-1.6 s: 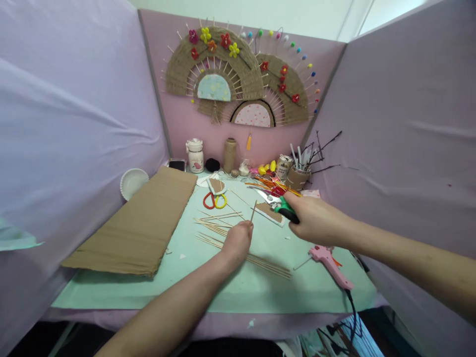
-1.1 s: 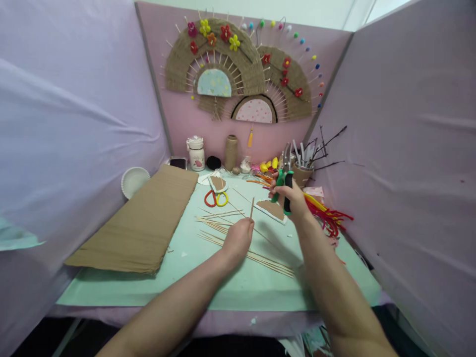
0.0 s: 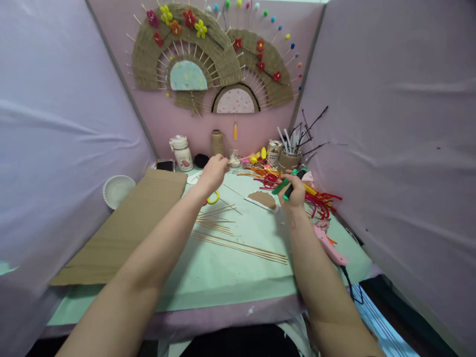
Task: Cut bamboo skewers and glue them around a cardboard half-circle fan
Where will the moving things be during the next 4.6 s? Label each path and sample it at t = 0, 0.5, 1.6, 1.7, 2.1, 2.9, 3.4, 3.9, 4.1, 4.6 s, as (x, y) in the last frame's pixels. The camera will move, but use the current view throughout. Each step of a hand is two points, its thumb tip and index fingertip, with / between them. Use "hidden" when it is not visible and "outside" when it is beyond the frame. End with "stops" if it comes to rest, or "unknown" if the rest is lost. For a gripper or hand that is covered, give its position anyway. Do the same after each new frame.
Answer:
green and black pruning shears: (290, 182) (281, 183) (278, 184) (280, 183) (286, 184) (280, 184) (279, 185) stops
bamboo skewer: (232, 166) (230, 222) hidden hidden hidden hidden hidden hidden hidden hidden
bamboo skewer: hidden (248, 249) (248, 249) (246, 248) (177, 167) (203, 185) (214, 186) (206, 184) (207, 184) (215, 186)
left hand: (227, 171)/(227, 172) (219, 224)/(221, 230) (213, 234)/(215, 240) (209, 231)/(211, 237) (188, 196)/(188, 199) (218, 211)/(217, 215) (221, 217)/(223, 220) (220, 217)/(221, 219) (219, 218)/(220, 222) (219, 220)/(219, 225)
right hand: (285, 176)/(290, 173) (274, 179)/(280, 179) (272, 180)/(276, 179) (273, 180)/(278, 178) (283, 177)/(286, 178) (275, 179)/(279, 181) (274, 179)/(277, 179) stops

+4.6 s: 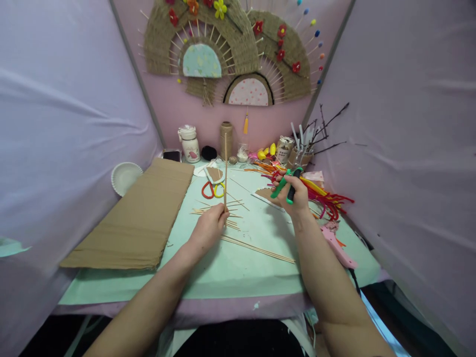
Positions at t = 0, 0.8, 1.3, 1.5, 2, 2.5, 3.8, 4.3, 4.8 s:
green and black pruning shears: (289, 181) (261, 207) (247, 207) (247, 206) (246, 207) (257, 180) (275, 181) (279, 178) (288, 180)
bamboo skewer: (225, 178) (228, 182) (232, 180) (233, 182) (233, 182) (231, 204) (227, 206) hidden hidden
bamboo skewer: (255, 248) (255, 248) (255, 248) (255, 248) (255, 248) (255, 248) (255, 248) (252, 247) (201, 185)
left hand: (228, 213)/(228, 217) (225, 214)/(227, 218) (225, 215)/(228, 215) (226, 216)/(229, 214) (226, 214)/(229, 219) (226, 215)/(229, 219) (221, 210)/(226, 213) (223, 234)/(226, 240) (208, 201)/(211, 206)
right hand: (285, 176)/(287, 176) (275, 230)/(260, 203) (260, 227)/(256, 211) (261, 227)/(257, 211) (260, 226)/(258, 211) (263, 199)/(263, 188) (265, 181)/(269, 177) (269, 180)/(272, 175) (282, 176)/(285, 174)

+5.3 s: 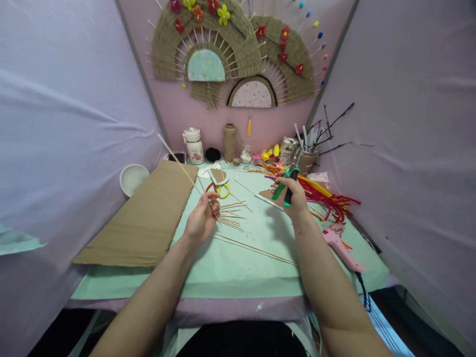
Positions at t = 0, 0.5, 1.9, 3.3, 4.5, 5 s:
green and black pruning shears: (288, 181) (285, 183) (284, 181) (254, 202) (251, 207) (250, 206)
bamboo skewer: (184, 171) (210, 182) (222, 178) (223, 177) (225, 184) (227, 185)
left hand: (208, 192)/(217, 197) (216, 197)/(227, 201) (229, 214)/(230, 219) (228, 215)/(230, 205) (225, 218)/(225, 218) (225, 221)/(226, 222)
right hand: (279, 179)/(284, 177) (276, 180)/(279, 174) (273, 181)/(275, 175) (265, 221)/(260, 207) (264, 222)/(254, 204) (263, 221)/(253, 204)

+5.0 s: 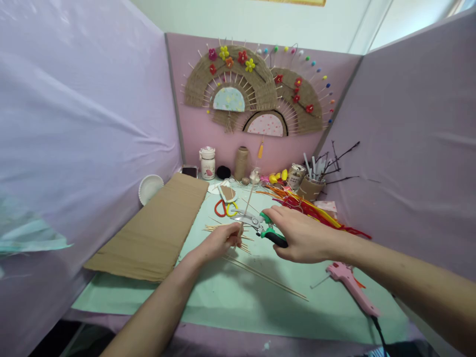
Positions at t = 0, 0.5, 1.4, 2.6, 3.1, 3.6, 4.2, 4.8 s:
green and black pruning shears: (265, 228) (264, 228) hidden (260, 226) (260, 225) (280, 212) (265, 224) (262, 225)
bamboo skewer: (247, 205) (247, 205) (237, 222) (237, 228) (236, 226) (237, 227) (237, 231) (237, 233)

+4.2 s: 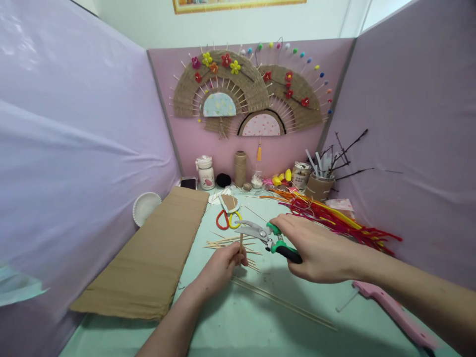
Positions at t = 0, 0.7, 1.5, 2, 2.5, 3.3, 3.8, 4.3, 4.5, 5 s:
green and black pruning shears: (271, 239) (267, 241) (266, 239) (267, 238) (266, 239) (271, 216) (283, 215) (296, 213) (303, 214) (326, 215)
bamboo skewer: (241, 247) (241, 250) (243, 248) (242, 248) (244, 249) (243, 242) (235, 239) hidden hidden hidden
bamboo skewer: (283, 301) (283, 301) (283, 301) (283, 301) (283, 301) (283, 301) (283, 301) (283, 301) (287, 301) (213, 211)
left hand: (240, 255)/(245, 263) (242, 254)/(245, 263) (242, 254)/(245, 264) (243, 256)/(246, 263) (242, 256)/(245, 263) (242, 255)/(247, 260) (223, 240)/(229, 239) (242, 263)/(242, 266) (242, 276)/(242, 283) (213, 228)/(213, 229)
right hand: (294, 258)/(277, 239) (292, 260)/(277, 244) (289, 258)/(276, 243) (292, 260)/(277, 242) (291, 259)/(278, 244) (263, 223)/(262, 213) unknown

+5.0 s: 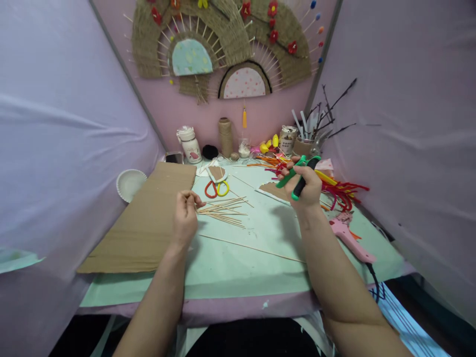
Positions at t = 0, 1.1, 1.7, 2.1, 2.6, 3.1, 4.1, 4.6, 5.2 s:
green and black pruning shears: (300, 173) (283, 172) (267, 186) (271, 187) (262, 194) (246, 200) (240, 200) (239, 185) (267, 178)
bamboo skewer: (184, 177) (216, 180) (205, 180) (211, 181) (207, 184) (214, 183) (215, 185) (213, 211) (216, 201)
left hand: (196, 196)/(197, 197) (231, 215)/(231, 217) (227, 212)/(227, 211) (228, 216)/(227, 215) (225, 215)/(225, 214) (226, 216)/(227, 217) (226, 215)/(227, 219) (227, 215)/(226, 219) (219, 210)/(226, 207)
right hand: (294, 167)/(298, 158) (274, 176)/(277, 167) (257, 196)/(255, 173) (270, 208)/(258, 183) (272, 213)/(261, 197) (262, 214)/(250, 198) (256, 215)/(248, 203) (252, 198)/(248, 189) (258, 181)/(261, 175)

